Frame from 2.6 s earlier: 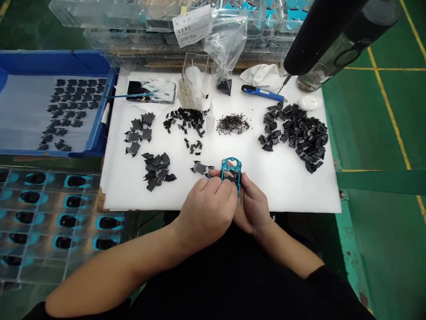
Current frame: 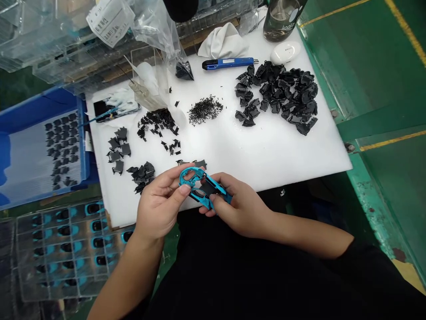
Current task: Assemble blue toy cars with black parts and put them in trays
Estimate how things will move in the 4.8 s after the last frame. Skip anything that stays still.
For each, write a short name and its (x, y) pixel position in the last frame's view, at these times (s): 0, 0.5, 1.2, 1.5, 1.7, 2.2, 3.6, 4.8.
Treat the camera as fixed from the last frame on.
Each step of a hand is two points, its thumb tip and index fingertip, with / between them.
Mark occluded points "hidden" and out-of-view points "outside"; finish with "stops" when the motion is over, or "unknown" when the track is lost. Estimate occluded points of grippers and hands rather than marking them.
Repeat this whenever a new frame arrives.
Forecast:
blue toy car body: (203, 188) (203, 190) (204, 190) (201, 190) (200, 192) (202, 196) (202, 200) (200, 195)
black roof panel: (207, 188) (208, 190) (208, 191) (205, 192) (205, 194) (205, 197) (206, 201) (201, 198)
left hand: (189, 184)/(188, 164) (190, 188)/(187, 167) (194, 192)/(189, 168) (191, 192)/(188, 167) (190, 194)/(188, 169) (195, 204)/(189, 174) (196, 210)/(191, 179) (183, 203)/(185, 181)
right hand: (209, 196)/(202, 189) (208, 198)/(205, 192) (211, 191)/(210, 194) (210, 192)/(205, 195) (210, 194)/(205, 196) (215, 193)/(211, 199) (214, 199)/(214, 204) (213, 191)/(205, 193)

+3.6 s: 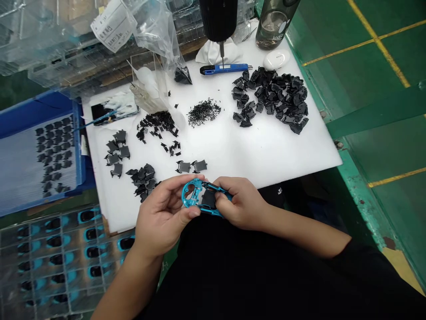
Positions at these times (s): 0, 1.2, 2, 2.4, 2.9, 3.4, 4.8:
blue toy car body: (205, 197) (203, 192) (206, 197) (198, 196) (198, 199) (206, 197) (217, 193)
left hand: (201, 207)/(194, 177) (187, 201)/(188, 179) (179, 191)/(188, 171) (180, 190)/(195, 171) (188, 191)/(199, 172) (204, 209)/(191, 177) (210, 206)/(203, 176)
right hand: (217, 197)/(216, 202) (216, 189)/(208, 191) (221, 193)/(209, 186) (212, 194)/(200, 186) (212, 197)/(197, 190) (216, 192)/(202, 187) (220, 182)/(220, 180)

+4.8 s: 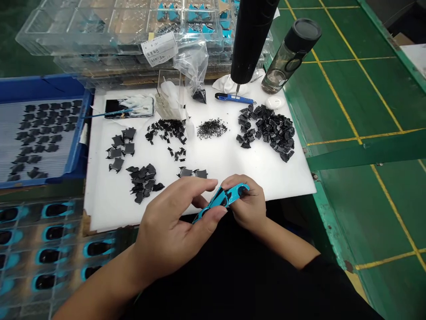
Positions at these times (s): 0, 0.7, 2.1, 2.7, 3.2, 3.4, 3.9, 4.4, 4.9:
blue toy car body: (222, 200) (221, 198) (213, 192) (210, 196) (205, 205) (203, 209) (199, 197) (198, 196) (204, 192)
black roof panel: hidden hidden (217, 191) (213, 196) (211, 195) (210, 194) (207, 192) stops
left hand: (216, 210)/(216, 183) (217, 220)/(215, 184) (194, 179)/(198, 171) (195, 183)/(200, 177) (191, 211)/(200, 181) (192, 226)/(195, 187) (196, 206)/(197, 173) (202, 207)/(204, 177) (198, 206)/(201, 172)
right hand: (223, 191)/(223, 190) (222, 190)/(225, 190) (222, 183)/(224, 193) (219, 192)/(218, 194) (226, 201)/(217, 197) (225, 206)/(216, 196) (226, 204)/(214, 198) (225, 202)/(214, 198) (216, 210)/(219, 167)

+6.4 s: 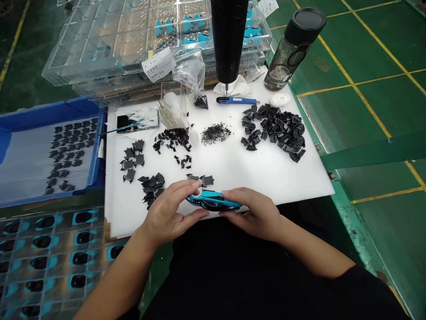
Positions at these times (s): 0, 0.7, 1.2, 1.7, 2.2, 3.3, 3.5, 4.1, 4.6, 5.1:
blue toy car body: (213, 200) (214, 203) (216, 208) (217, 209) (217, 208) (225, 188) (227, 187) (224, 194) (222, 198) (222, 199)
black roof panel: (213, 205) (213, 206) (211, 210) (210, 211) (209, 209) (228, 189) (226, 186) (226, 196) (224, 197) (222, 198)
left hand: (202, 210)/(198, 183) (205, 210)/(204, 179) (208, 225)/(212, 189) (206, 222)/(210, 194) (206, 217)/(211, 195) (230, 176)/(225, 176) (219, 165)/(222, 162) (215, 184)/(219, 175) stops
right hand: (225, 212)/(221, 192) (220, 223)/(219, 188) (215, 232)/(215, 194) (213, 231)/(216, 195) (212, 232)/(217, 196) (238, 174)/(217, 198) (237, 174)/(218, 184) (222, 202)/(223, 198) stops

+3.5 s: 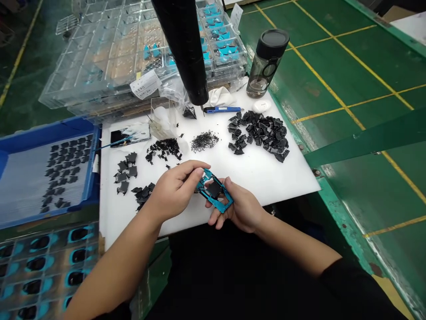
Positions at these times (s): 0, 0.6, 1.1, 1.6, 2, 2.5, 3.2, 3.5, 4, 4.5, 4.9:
blue toy car body: (214, 190) (213, 198) (211, 201) (211, 202) (214, 201) (225, 188) (225, 187) (225, 185) (222, 181) stops
black roof panel: (214, 189) (214, 199) (213, 200) (211, 201) (214, 198) (226, 186) (225, 187) (225, 184) (222, 181) stops
left hand: (205, 170)/(210, 167) (203, 188)/(206, 179) (202, 187)/(206, 181) (202, 185)/(206, 180) (206, 183)/(211, 182) (138, 190)/(140, 188) (180, 193)/(185, 187) (136, 185)/(134, 180) (140, 181)/(142, 179) (158, 181)/(158, 183) (159, 184)/(158, 181)
right hand: (223, 177)/(208, 188) (213, 206)/(213, 201) (213, 204)/(211, 204) (213, 203)/(210, 204) (210, 195)/(214, 205) (223, 186)/(216, 182) (232, 171)/(217, 182) (230, 168)/(214, 180) (228, 167)/(214, 174) stops

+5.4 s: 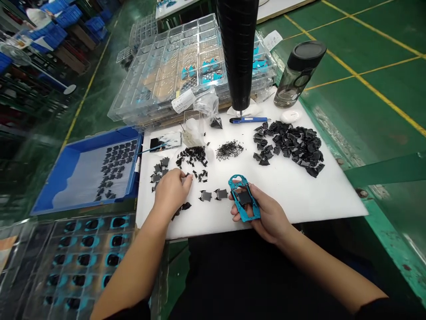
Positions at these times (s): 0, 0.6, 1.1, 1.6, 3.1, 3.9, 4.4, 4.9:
blue toy car body: (244, 197) (231, 206) (231, 210) (235, 213) (236, 208) stops
black roof panel: (244, 197) (231, 206) (232, 210) (236, 214) (237, 209) stops
small black plastic part: (183, 179) (221, 189) (223, 190) (230, 194) hidden hidden hidden hidden
small white glue bottle: (210, 154) (210, 154) (210, 154) (210, 154) (209, 185) (199, 185) (203, 186) (196, 185)
left hand: (190, 176)/(185, 181) (221, 191)/(223, 189) (222, 192)/(221, 188) (218, 192)/(230, 189) (219, 189)/(216, 179) (210, 190)/(207, 178) (215, 193)/(211, 182) (208, 189)/(204, 178)
right hand: (248, 183)/(233, 183) (233, 189)/(222, 184) (234, 194)/(223, 188) (231, 194)/(223, 193) (231, 189)/(226, 189) (231, 188)/(227, 188) stops

